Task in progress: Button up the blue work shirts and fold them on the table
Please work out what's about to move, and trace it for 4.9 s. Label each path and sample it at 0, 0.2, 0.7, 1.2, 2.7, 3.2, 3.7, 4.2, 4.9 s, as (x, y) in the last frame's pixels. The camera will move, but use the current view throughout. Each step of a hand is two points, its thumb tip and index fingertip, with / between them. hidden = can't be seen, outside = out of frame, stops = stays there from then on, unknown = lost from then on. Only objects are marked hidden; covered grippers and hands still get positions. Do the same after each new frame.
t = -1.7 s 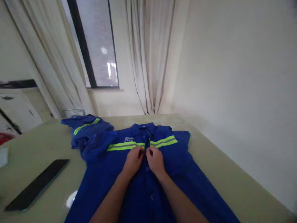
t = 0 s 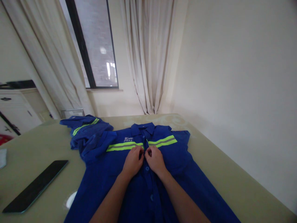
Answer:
blue work shirt with reflective stripes: (148, 177) (148, 176) (148, 177) (149, 176) (148, 176) (149, 175) (149, 175) (149, 176) (148, 193)
left hand: (141, 154)/(144, 154) (141, 154)/(144, 154) (141, 154)/(143, 153) (142, 151)/(144, 151) (141, 152)/(144, 150) (141, 154)/(146, 146) (141, 153)/(143, 145) (145, 154)/(147, 146) (145, 168)/(149, 158)
right hand: (147, 151)/(146, 154) (147, 151)/(146, 154) (147, 154)/(144, 153) (146, 152)/(145, 152) (146, 152)/(144, 140) (149, 152)/(145, 140) (154, 149)/(150, 142) (148, 146)/(147, 142) (149, 144)/(147, 144)

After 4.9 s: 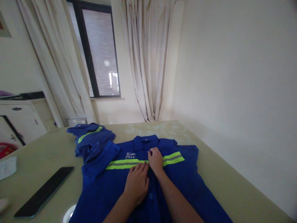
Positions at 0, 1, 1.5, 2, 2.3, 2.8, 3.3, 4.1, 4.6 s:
blue work shirt with reflective stripes: (149, 199) (151, 190) (151, 189) (151, 190) (151, 190) (151, 190) (152, 189) (148, 190) (142, 186)
left hand: (146, 174)/(150, 164) (144, 153)/(147, 152) (144, 151)/(147, 150) (146, 149)/(148, 150) (145, 150)/(147, 149) (146, 150)/(148, 148) (143, 149)/(145, 149) (141, 150)/(142, 146) (141, 151)/(145, 148)
right hand: (150, 151)/(148, 151) (149, 153)/(147, 152) (150, 150)/(146, 152) (149, 152)/(147, 151) (148, 152)/(148, 152) (150, 149)/(150, 149) (154, 145)/(151, 144) (144, 160)/(141, 156) outside/(138, 193)

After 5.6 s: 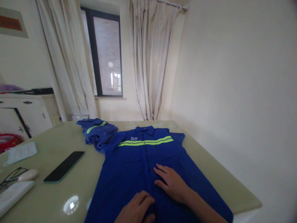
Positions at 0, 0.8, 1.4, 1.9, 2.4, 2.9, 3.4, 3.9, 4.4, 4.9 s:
right hand: (155, 183)/(152, 168) (137, 157)/(142, 148) (137, 158)/(141, 149) (138, 158)/(141, 149) (176, 138)/(183, 137) (184, 139)/(187, 141) (173, 142)/(175, 135) (165, 150)/(165, 139) (185, 138)/(187, 140) unknown

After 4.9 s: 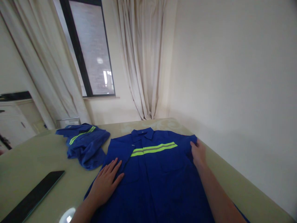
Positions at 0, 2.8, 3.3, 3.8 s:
blue work shirt with reflective stripes: hidden (151, 184) (150, 205) (144, 165)

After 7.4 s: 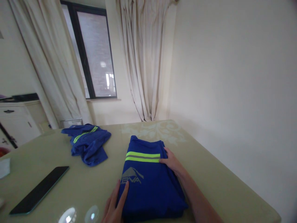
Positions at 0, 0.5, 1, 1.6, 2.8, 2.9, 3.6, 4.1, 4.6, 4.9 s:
blue work shirt with reflective stripes: (149, 180) (153, 182) (160, 174) (167, 137) (168, 130) stops
blue work shirt with reflective stripes: (89, 142) (89, 142) (89, 142) (87, 141) (123, 177) (124, 177) (124, 177) (128, 179) (124, 172) (125, 171)
left hand: (112, 213)/(127, 185) (132, 210)/(146, 201) (147, 220)/(155, 211) (105, 163)/(106, 157) (100, 156)/(85, 153) (97, 154)/(85, 153) (83, 152)/(82, 152) (94, 155)/(97, 144) (127, 191)/(141, 168) (136, 194)/(142, 170)
right hand: (159, 160)/(160, 147) (174, 144)/(173, 140) (139, 184)/(138, 168) (165, 154)/(163, 147) (136, 176)/(135, 174) (140, 177)/(140, 175) (147, 171)/(151, 174) (143, 166)/(146, 154) (134, 182)/(135, 160) (138, 173)/(136, 167)

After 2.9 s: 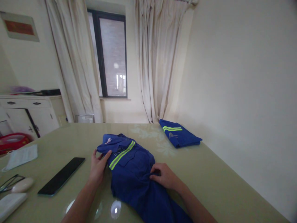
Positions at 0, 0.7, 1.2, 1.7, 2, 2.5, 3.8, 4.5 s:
blue work shirt with reflective stripes: (135, 176) (136, 175) (140, 178) (139, 170) (140, 169) (145, 184) outside (164, 210)
left hand: (111, 150)/(99, 148) (99, 146)/(98, 146) (111, 150)/(112, 140) (139, 190)/(155, 169) (149, 195)/(157, 172) (126, 158)/(125, 149) (120, 221)/(123, 182) (103, 133)/(95, 126)
right hand: (151, 178)/(150, 176) (157, 173)/(161, 177) (154, 167)/(156, 156) (146, 183)/(146, 160) (150, 173)/(147, 167) (155, 181)/(152, 171) (168, 161)/(161, 155) (231, 115)/(235, 116)

